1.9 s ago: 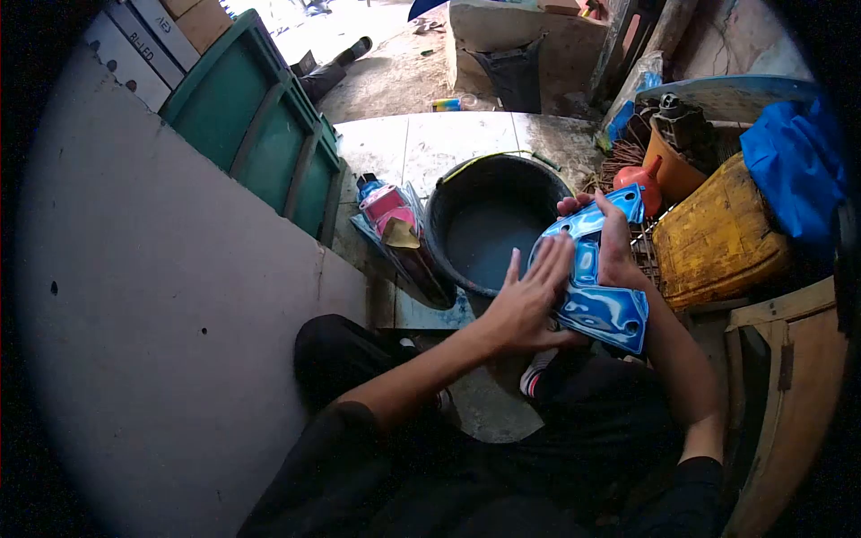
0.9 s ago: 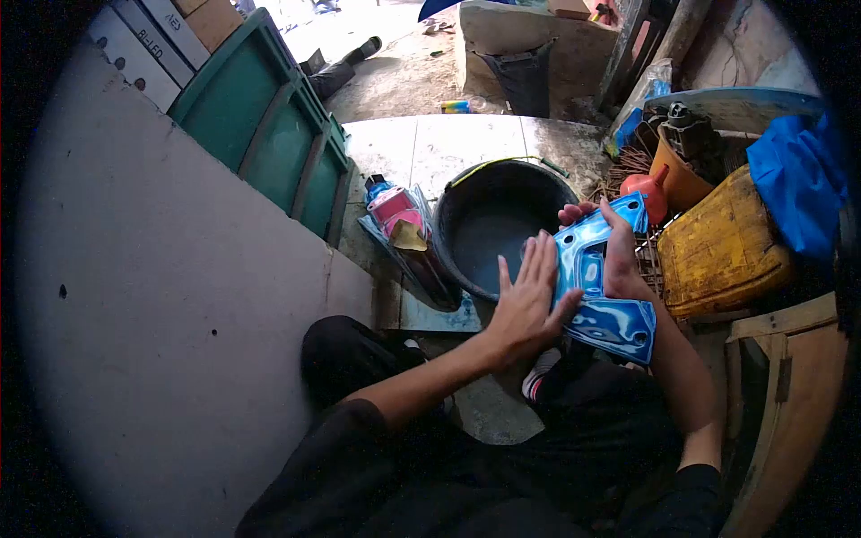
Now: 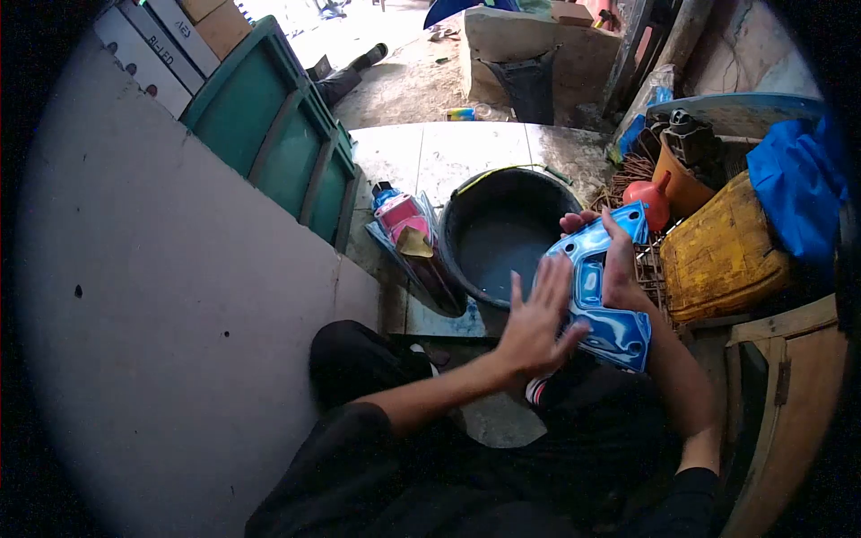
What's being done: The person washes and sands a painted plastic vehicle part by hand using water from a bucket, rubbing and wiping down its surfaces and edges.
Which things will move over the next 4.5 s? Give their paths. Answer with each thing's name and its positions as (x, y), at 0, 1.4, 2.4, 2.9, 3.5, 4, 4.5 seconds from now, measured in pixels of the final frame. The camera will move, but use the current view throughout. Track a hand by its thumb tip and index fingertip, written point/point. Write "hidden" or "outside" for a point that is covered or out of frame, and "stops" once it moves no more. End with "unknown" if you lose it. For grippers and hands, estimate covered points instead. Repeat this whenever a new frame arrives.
left hand: (587, 324)/(564, 262) (577, 297)/(555, 243) (591, 340)/(585, 275) (585, 330)/(566, 266) (581, 318)/(566, 260) (581, 302)/(558, 247) (575, 315)/(579, 271)

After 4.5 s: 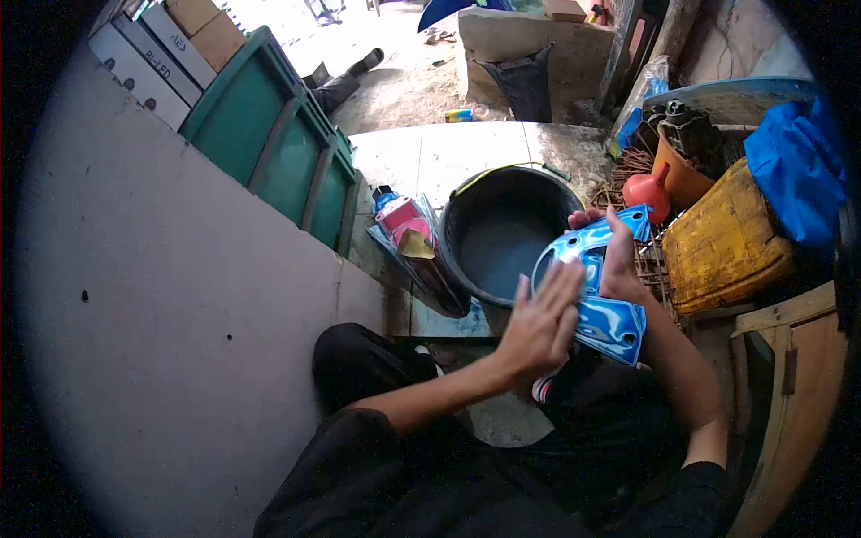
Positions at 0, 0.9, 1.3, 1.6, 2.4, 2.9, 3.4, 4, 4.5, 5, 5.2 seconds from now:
blue and white painted plastic vehicle part: (591, 280) (597, 280) (596, 268) (599, 254) (558, 241) (579, 223) (589, 216) (591, 238) (586, 255) (591, 255) (593, 251)
left hand: (574, 310)/(577, 265) (570, 302)/(584, 266) (575, 309)/(586, 269) (572, 294)/(578, 244) (530, 261)/(550, 230) (545, 267)/(562, 229) (549, 280)/(566, 237) (542, 278)/(567, 244) (559, 335)/(581, 286) (552, 319)/(570, 262) (553, 310)/(571, 258)
right hand: (610, 205)/(589, 210) (595, 211)/(571, 219) (618, 198)/(596, 204) (649, 190)/(632, 189) (554, 285)/(538, 262) (545, 287)/(544, 266) (568, 285)/(568, 258) (585, 278)/(568, 264) (625, 250)/(586, 288) (638, 255)/(584, 273) (640, 258)/(585, 277)

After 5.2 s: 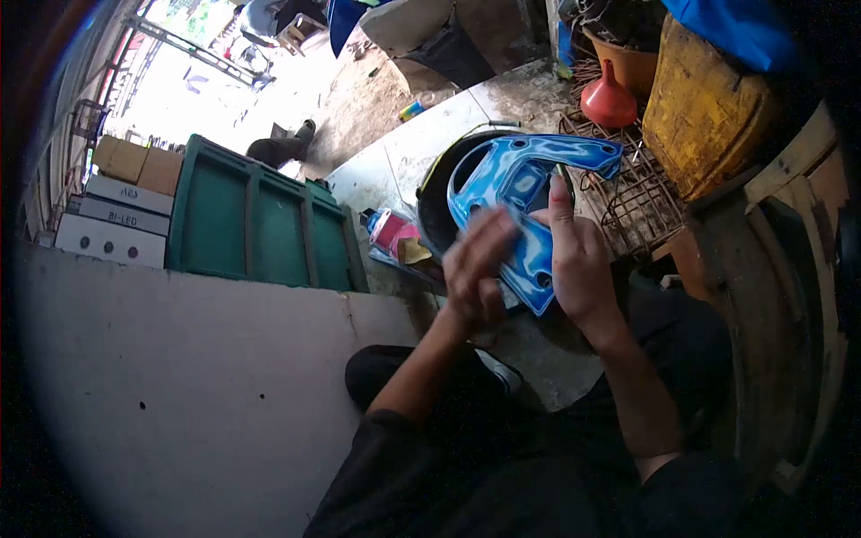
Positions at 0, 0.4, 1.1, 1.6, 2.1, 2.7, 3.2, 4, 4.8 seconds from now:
blue and white painted plastic vehicle part: (518, 198) (513, 205) (514, 195) (515, 205) (518, 215) (505, 221) (503, 220) (490, 216) (453, 242)
left hand: (493, 276)/(499, 215) (491, 251)/(481, 196) (527, 309)/(535, 239) (483, 242)/(492, 200) (489, 256)/(497, 203) (436, 215)/(463, 182) (437, 223)/(465, 193) (422, 215)/(451, 192) (372, 217)/(413, 202)
right hand: (564, 183)/(533, 224) (556, 174)/(522, 220) (563, 167)/(533, 204) (564, 167)/(521, 215) (567, 172)/(526, 214) (555, 174)/(523, 215) (538, 184)/(519, 221) (502, 213)/(494, 234) (482, 233)/(469, 257)

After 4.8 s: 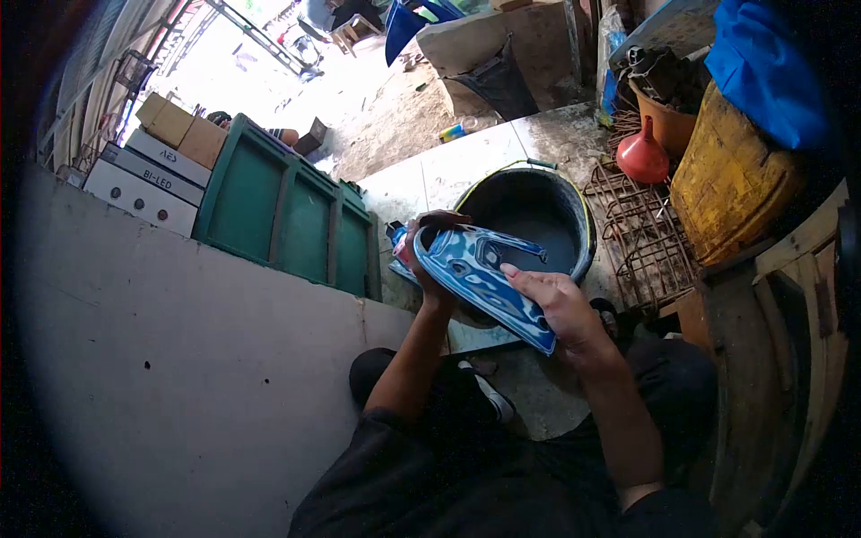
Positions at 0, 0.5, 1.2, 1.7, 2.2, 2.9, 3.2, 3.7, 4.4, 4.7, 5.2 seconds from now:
blue and white painted plastic vehicle part: (482, 272) (486, 273) (517, 254) (530, 245) (530, 241) (523, 247) (524, 243) (539, 239) stops
small piece of gray sandpaper: (441, 219) hidden hidden (504, 235) (518, 267) (535, 279) (537, 280) (503, 235) (510, 242) (520, 250) (546, 277)
left hand: (408, 233)/(449, 227) (393, 241)/(442, 227) (449, 236)/(482, 219) (474, 255)/(498, 224) (510, 302)/(534, 269) (519, 329)/(533, 285) (525, 320)/(542, 286) (495, 269)/(511, 237) (484, 287)/(521, 252) (500, 304)/(521, 253) (513, 317)/(535, 275)
right hand: (510, 269)/(494, 288) (516, 269)/(502, 295) (533, 253)/(521, 278) (545, 251)/(533, 265) (550, 242)/(535, 254) (550, 245)/(535, 257) (559, 241)/(541, 254) (578, 224)/(549, 255) (573, 229)/(549, 259) stops

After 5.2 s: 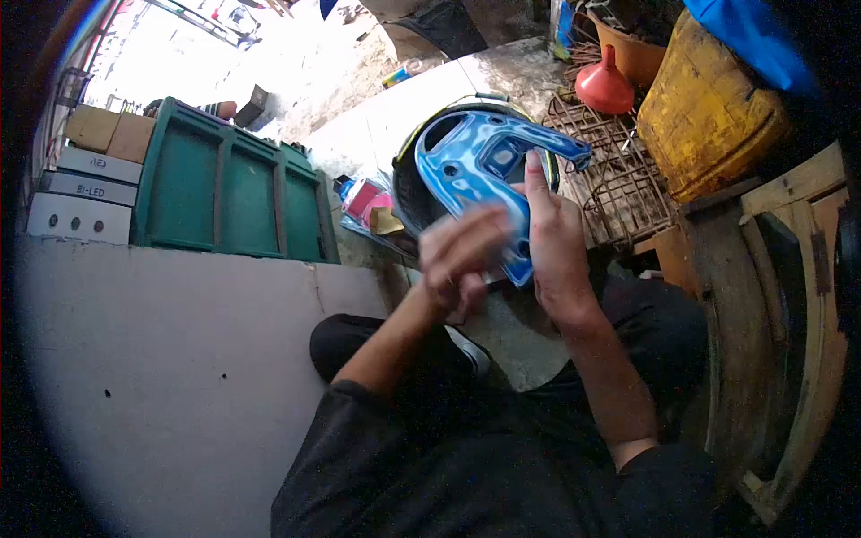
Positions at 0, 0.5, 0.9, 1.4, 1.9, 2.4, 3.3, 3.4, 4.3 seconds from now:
blue and white painted plastic vehicle part: (491, 175) (489, 182) (492, 169) (489, 177) (500, 170) (495, 168) (481, 191) (482, 197) (465, 183)
small piece of gray sandpaper: (503, 219) (493, 211) (485, 205) (446, 161) (478, 188) (498, 196) (456, 172) (450, 169) (539, 259)
left hand: (467, 271)/(490, 217) (417, 214)/(438, 175) (474, 268)/(493, 208) (419, 184)/(444, 156) (450, 223)/(470, 183) (464, 232)/(488, 187) (415, 200)/(433, 150) (441, 235)/(463, 183) (490, 285)/(510, 236)
right hand: (539, 158)/(508, 201) (524, 162)/(500, 205) (527, 157)/(518, 221) (516, 164)/(513, 227) (532, 151)/(525, 225) (543, 150)/(508, 189) (525, 166)/(489, 194) (523, 168)/(490, 195) (510, 177)/(483, 197)

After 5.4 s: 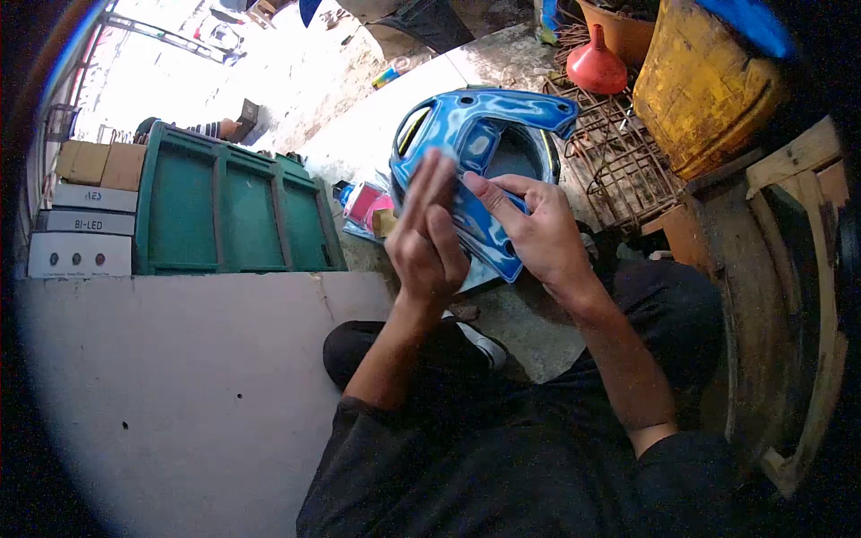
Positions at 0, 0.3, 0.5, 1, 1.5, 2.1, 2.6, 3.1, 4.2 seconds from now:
blue and white painted plastic vehicle part: (471, 157) (472, 152) (464, 180) (480, 176) (478, 175) (477, 172) (489, 145) (484, 170) (496, 155)
small piece of gray sandpaper: (445, 167) (438, 176) (423, 167) (454, 172) (451, 176) (463, 169) (472, 164) (457, 170) hidden
left hand: (431, 199)/(440, 159) (440, 202)/(455, 163) (405, 196)/(422, 157) (429, 208)/(452, 170) (426, 216)/(452, 177) (409, 178)/(432, 148) (450, 212)/(449, 174) (442, 190)/(457, 160) (444, 181)/(439, 146)
right hand: (473, 183)/(474, 202) (474, 179)/(474, 201) (481, 172)/(469, 204) (508, 157)/(487, 203) (504, 156)/(486, 206) (540, 134)/(494, 183) (523, 145)/(518, 210) (554, 144)/(500, 183) (456, 193)/(464, 182)

